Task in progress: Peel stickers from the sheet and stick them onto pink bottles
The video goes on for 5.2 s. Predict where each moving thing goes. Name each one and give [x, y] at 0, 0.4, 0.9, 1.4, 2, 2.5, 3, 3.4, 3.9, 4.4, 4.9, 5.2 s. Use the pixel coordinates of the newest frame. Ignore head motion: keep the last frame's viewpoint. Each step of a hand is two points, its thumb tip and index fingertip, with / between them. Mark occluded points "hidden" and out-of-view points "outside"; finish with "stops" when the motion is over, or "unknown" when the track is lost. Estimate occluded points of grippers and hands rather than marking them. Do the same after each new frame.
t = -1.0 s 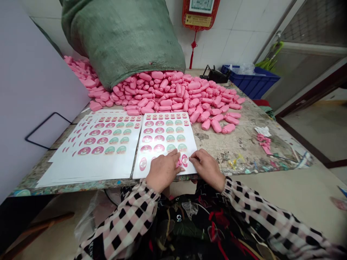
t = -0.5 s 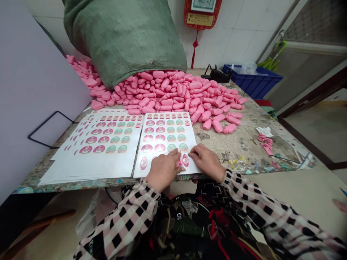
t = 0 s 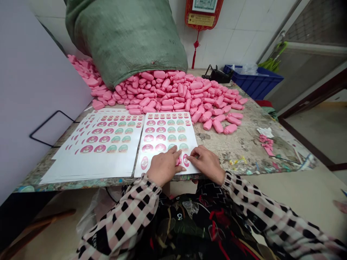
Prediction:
pink plastic bottle: [177, 162] [178, 163] [175, 162] [176, 162] [178, 164] [150, 182] hidden hidden hidden hidden hidden hidden
pink plastic bottle: [196, 116] [196, 116] [196, 116] [196, 116] [196, 116] [196, 116] [196, 121] [195, 125] [180, 191] [166, 166] stops
oval pink sticker: [186, 160] [191, 156] [177, 162] [177, 163] [179, 163] [149, 186] hidden hidden hidden hidden hidden hidden
small thin metal blade: hidden hidden hidden hidden [188, 155] [194, 132] hidden hidden hidden [183, 156] [181, 157] [182, 160]
left hand: [184, 170]/[182, 152] [185, 170]/[183, 154] [171, 145]/[182, 150] [168, 143]/[184, 149] [189, 172]/[186, 160] [154, 169]/[158, 167] [103, 225]/[101, 220] [137, 192]/[140, 183] [184, 196]/[183, 186] [168, 168]/[167, 167] [171, 169]/[171, 156] [171, 169]/[172, 156]
right hand: [189, 157]/[193, 159] [195, 152]/[198, 155] [184, 157]/[187, 159] [182, 159]/[186, 161] [190, 155]/[191, 156] [193, 134]/[195, 133] [192, 117]/[198, 113] [195, 125]/[197, 119] [173, 176]/[176, 173] [184, 155]/[184, 155] [182, 156]/[183, 156] [183, 160]/[183, 160]

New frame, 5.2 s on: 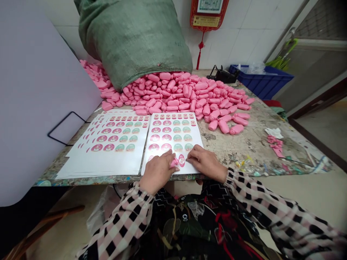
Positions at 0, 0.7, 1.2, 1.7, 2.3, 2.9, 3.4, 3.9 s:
small thin metal blade: [188, 160] [188, 161] [184, 153] hidden hidden hidden hidden hidden
left hand: [177, 168]/[177, 155] [177, 169]/[178, 156] [177, 169]/[178, 156] [178, 169]/[178, 153] [178, 169]/[178, 153] [179, 168]/[178, 152] [171, 147]/[184, 150] [172, 146]/[187, 150]

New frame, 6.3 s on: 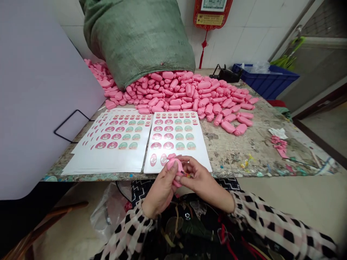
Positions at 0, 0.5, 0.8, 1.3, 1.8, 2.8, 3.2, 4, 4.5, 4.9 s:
pink plastic bottle: [175, 168] [163, 164] [166, 163] [166, 163] [166, 163] [167, 163] [167, 162] [167, 162] [164, 161] [169, 161]
left hand: [177, 164]/[183, 159] [167, 167]/[166, 165] [169, 166]/[166, 164] [169, 167]/[168, 162] [169, 167]/[168, 162] [170, 167]/[168, 162] [169, 168]/[171, 155] [170, 169]/[171, 153] [170, 169]/[168, 153] [162, 148]/[174, 151]
right hand: [177, 178]/[177, 161] [183, 154]/[183, 155] [180, 154]/[182, 155] [181, 155]/[182, 156] [181, 155]/[181, 156] [180, 154]/[181, 155] [180, 157]/[181, 159] [177, 157]/[180, 160] [181, 156]/[183, 159] [182, 159]/[185, 161]

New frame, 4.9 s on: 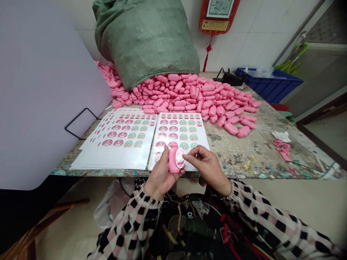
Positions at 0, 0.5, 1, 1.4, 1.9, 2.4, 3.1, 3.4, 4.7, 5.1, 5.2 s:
pink plastic bottle: [174, 158] [179, 159] [181, 160] [179, 162] [153, 185] hidden hidden hidden hidden hidden hidden
pink plastic bottle: [231, 129] [231, 129] [231, 129] [231, 129] [231, 129] [197, 147] [156, 168] [160, 160] stops
oval pink sticker: [180, 158] [180, 160] [182, 162] [180, 163] [152, 187] hidden hidden hidden hidden hidden hidden
small thin metal blade: hidden hidden hidden hidden [212, 140] [198, 148] [175, 162] [174, 153] [174, 154] [174, 158] hidden
left hand: [169, 146]/[180, 148] [174, 146]/[186, 149] [180, 151]/[187, 153] [189, 170]/[185, 162] [155, 178]/[160, 176] [125, 203]/[123, 201] [162, 163]/[162, 159] [164, 163]/[163, 160] [163, 165]/[162, 155] stops
right hand: [187, 156]/[191, 158] [186, 159]/[190, 161] [188, 158]/[190, 162] [193, 157]/[194, 156] [214, 141]/[214, 139] [231, 129]/[234, 128] [175, 167]/[172, 164] [175, 153]/[176, 152] [175, 153]/[177, 154] [175, 158]/[176, 158] [175, 160]/[175, 161]

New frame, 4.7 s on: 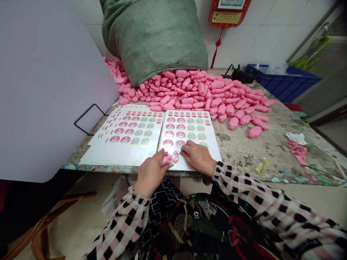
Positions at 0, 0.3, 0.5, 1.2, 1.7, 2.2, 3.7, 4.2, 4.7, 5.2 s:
pink plastic bottle: [166, 159] [167, 159] [167, 159] [172, 171] [171, 176] [172, 174] [179, 160] [181, 159] [180, 157] [186, 164]
oval pink sticker: [175, 157] [175, 157] [175, 157] [175, 157] [175, 157] [176, 155] [181, 161] [182, 161] [183, 160] [188, 165]
small thin metal blade: [181, 153] [181, 158] hidden hidden hidden hidden hidden hidden hidden [201, 153]
left hand: [170, 164]/[169, 154] [170, 164]/[169, 153] [170, 164]/[169, 153] [173, 178]/[178, 163] [170, 181]/[180, 166] [170, 181]/[179, 164] [172, 148]/[186, 148] [173, 147]/[187, 146] [192, 163]/[187, 147] [193, 175]/[195, 170]
right hand: [182, 152]/[184, 153] [182, 157]/[183, 158] [182, 159]/[183, 160] [182, 155]/[183, 156] [181, 150]/[182, 151] [180, 152]/[183, 154] [188, 157]/[192, 160] [188, 158]/[192, 160] [189, 159]/[192, 161] [196, 160]/[198, 147]

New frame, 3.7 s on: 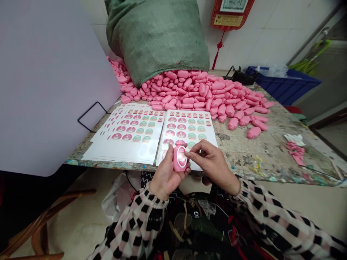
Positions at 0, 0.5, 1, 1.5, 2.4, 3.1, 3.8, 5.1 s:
pink plastic bottle: [179, 157] [181, 157] [181, 154] [187, 161] hidden hidden hidden hidden
pink plastic bottle: [254, 132] [254, 132] [254, 132] [254, 132] hidden [176, 166] [147, 166] [157, 158]
oval pink sticker: [182, 157] [182, 158] [183, 156] [189, 161] hidden hidden hidden hidden
small thin metal blade: hidden hidden hidden [200, 151] hidden hidden [175, 153] hidden
left hand: [173, 145]/[186, 145] [174, 144]/[188, 144] [192, 160]/[188, 144] [192, 171]/[194, 166] [129, 196]/[126, 193] [160, 162]/[182, 162] [160, 169]/[156, 167] [165, 165]/[167, 150]
right hand: [188, 154]/[192, 156] [188, 155]/[192, 157] [189, 156]/[192, 158] [196, 157]/[198, 144] unknown

